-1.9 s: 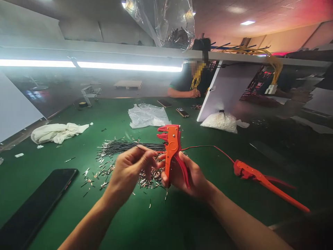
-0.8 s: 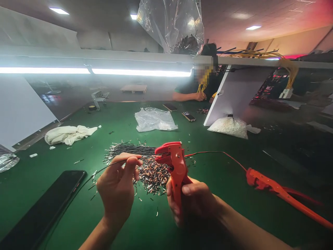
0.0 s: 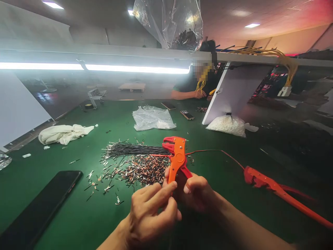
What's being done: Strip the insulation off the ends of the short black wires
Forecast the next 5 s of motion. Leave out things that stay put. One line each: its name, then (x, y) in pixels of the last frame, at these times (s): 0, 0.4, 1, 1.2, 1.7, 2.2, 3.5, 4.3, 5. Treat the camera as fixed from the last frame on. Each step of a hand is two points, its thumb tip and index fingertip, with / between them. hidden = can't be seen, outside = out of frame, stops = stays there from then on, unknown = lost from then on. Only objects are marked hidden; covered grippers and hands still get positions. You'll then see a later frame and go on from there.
orange-red wire stripper: (179, 158) (175, 171) (178, 173) (181, 171) (179, 172) (173, 169) (174, 171) (178, 169) (179, 168)
short black wire: (119, 188) (128, 199) (122, 182) (124, 183) (125, 184) (122, 187) (127, 188) (126, 195) (152, 195)
left hand: (173, 197)/(175, 206) (154, 178)/(161, 171) (149, 167)/(155, 175) (151, 167)/(157, 177) (154, 168)/(158, 178) (153, 167)/(156, 177) (158, 170)/(161, 179) (148, 172)/(153, 180) (149, 173)/(151, 174)
right hand: (189, 193)/(171, 175) (187, 202)/(165, 195) (190, 202)/(173, 199) (189, 194)/(175, 200) (183, 179)/(177, 201) (178, 176)/(174, 194) (178, 177)/(175, 203) (189, 185)/(174, 197) (185, 193)/(167, 191)

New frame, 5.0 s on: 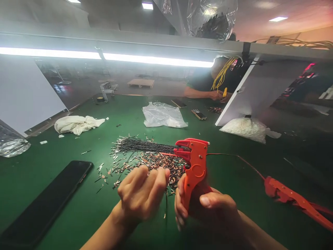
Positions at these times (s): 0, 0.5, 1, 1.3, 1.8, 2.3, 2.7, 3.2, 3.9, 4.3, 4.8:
orange-red wire stripper: (197, 172) (188, 177) (191, 177) (190, 181) (188, 171) (194, 179) (192, 185) (199, 167) (206, 162) (197, 182) (195, 184)
short black wire: (166, 198) (178, 179) hidden hidden hidden (142, 210) (122, 197) (126, 201) (132, 190) (117, 184) (115, 184)
left hand: (163, 173)/(166, 174) (178, 187)/(180, 186) (182, 201)/(185, 197) (180, 195)/(182, 196) (170, 186)/(175, 195) (166, 181)/(171, 190) (153, 169)/(157, 180) (162, 170)/(163, 185) (166, 164)/(164, 177) (151, 157)/(151, 171) (153, 160)/(150, 174)
right hand: (204, 200)/(182, 195) (198, 206)/(180, 205) (194, 191)/(182, 198) (191, 198)/(184, 209) (191, 183)/(179, 199) (203, 203)/(176, 207) (205, 213)/(175, 214) (206, 191)/(179, 177) (208, 185)/(185, 171) (206, 215)/(175, 197) (204, 213)/(176, 204)

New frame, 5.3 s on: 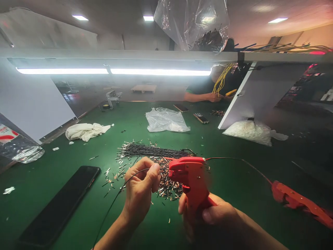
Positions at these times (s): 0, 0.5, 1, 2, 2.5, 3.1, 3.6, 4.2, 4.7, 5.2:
orange-red wire stripper: (197, 190) (195, 188) (204, 171) (194, 180) (194, 180) (212, 158) (209, 162) (214, 159) (204, 162) (205, 165)
short black wire: (123, 186) (125, 186) (130, 194) (155, 165) (154, 166) (144, 183) (134, 199) (133, 191) (133, 190) (133, 193)
left hand: (157, 164)/(153, 178) (158, 164)/(155, 178) (177, 178)/(172, 188) (165, 163)/(165, 166) (163, 163)/(166, 164) (165, 170)/(171, 172) (173, 178)/(178, 180) (168, 174)/(171, 180) (170, 173)/(174, 174) (169, 172)/(172, 172)
right hand: (208, 219)/(182, 212) (200, 207)/(189, 211) (204, 187)/(201, 195) (198, 200)/(196, 208) (201, 202)/(192, 206) (204, 176)/(196, 167) (204, 181)/(196, 172) (211, 174)/(203, 164) (200, 185)/(190, 172) (204, 195)/(193, 176)

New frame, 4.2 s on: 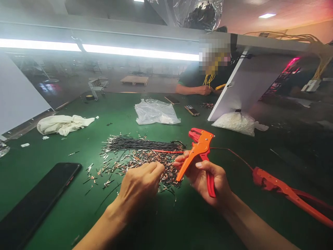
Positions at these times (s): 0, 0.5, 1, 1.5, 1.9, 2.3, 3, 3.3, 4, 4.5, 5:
orange-red wire stripper: (201, 149) (192, 154) (192, 156) (186, 165) (183, 173) (183, 172) (181, 170) (181, 169) (182, 165) (182, 171) (180, 174)
short black wire: (116, 187) (115, 187) (114, 190) (115, 196) (118, 197) (120, 198) (122, 205) (123, 203) (145, 164) (145, 161) hidden
left hand: (155, 167)/(158, 173) (157, 166)/(161, 167) (155, 165)/(158, 165) (157, 168)/(162, 165) (160, 171)/(167, 170) (161, 172)/(170, 173) (164, 172)/(169, 180) (163, 171)/(168, 174) (149, 162)/(152, 159) (147, 160)/(151, 157) (149, 160)/(154, 158)
right hand: (198, 165)/(191, 155) (187, 177)/(177, 164) (190, 186)/(179, 168) (194, 194)/(175, 183) (197, 207)/(176, 204) (190, 192)/(179, 205) (182, 172)/(178, 197) (182, 170)/(177, 199) (183, 176)/(175, 191) (183, 185)/(174, 195) (182, 189)/(173, 198)

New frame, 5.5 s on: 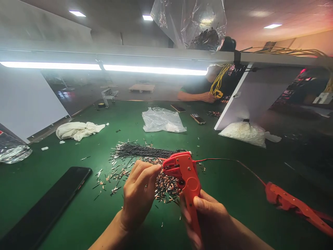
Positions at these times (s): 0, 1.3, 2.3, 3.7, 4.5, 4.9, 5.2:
orange-red wire stripper: (191, 186) (208, 159) (187, 168) (196, 171) (195, 168) (194, 167) (192, 175)
short black wire: hidden (122, 201) hidden hidden (187, 192) hidden hidden
left hand: (157, 170)/(162, 170) (161, 176)/(170, 175) (179, 189)/(180, 202) (161, 182)/(172, 179) (175, 195)/(181, 178) (174, 185)/(173, 177) (161, 176)/(167, 176)
right hand: (192, 197)/(186, 216) (193, 176)/(192, 170) (193, 183)/(189, 174) (206, 198)/(193, 194) (195, 202)/(184, 187) (200, 200)/(183, 179) (202, 207)/(184, 198)

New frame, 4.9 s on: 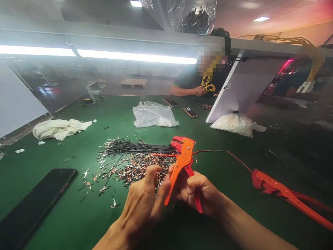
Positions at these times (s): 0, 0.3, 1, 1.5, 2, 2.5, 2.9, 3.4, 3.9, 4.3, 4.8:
orange-red wire stripper: (184, 160) (182, 169) (180, 175) (178, 172) (180, 161) (187, 163) (186, 161) (186, 164) (184, 163) (195, 152) (184, 161)
short black wire: hidden hidden hidden hidden hidden (169, 193) (169, 178) (174, 199) (169, 183) (175, 165) (148, 146)
left hand: (163, 180)/(163, 172) (150, 172)/(156, 172) (157, 177)/(166, 176) (160, 177)/(166, 179) (156, 175)/(161, 176) (167, 183)/(173, 182) (168, 187)/(177, 183) (170, 185)/(176, 182) (169, 168)/(163, 180) (177, 164)/(172, 171) (139, 139)/(138, 146)
right hand: (190, 194)/(173, 174) (192, 200)/(174, 193) (188, 191)/(179, 207) (182, 168)/(175, 199) (177, 170)/(171, 177) (184, 186)/(173, 180) (179, 184)/(174, 177) (178, 189)/(176, 184) (180, 193)/(177, 187) (188, 177)/(179, 162) (183, 184)/(170, 175)

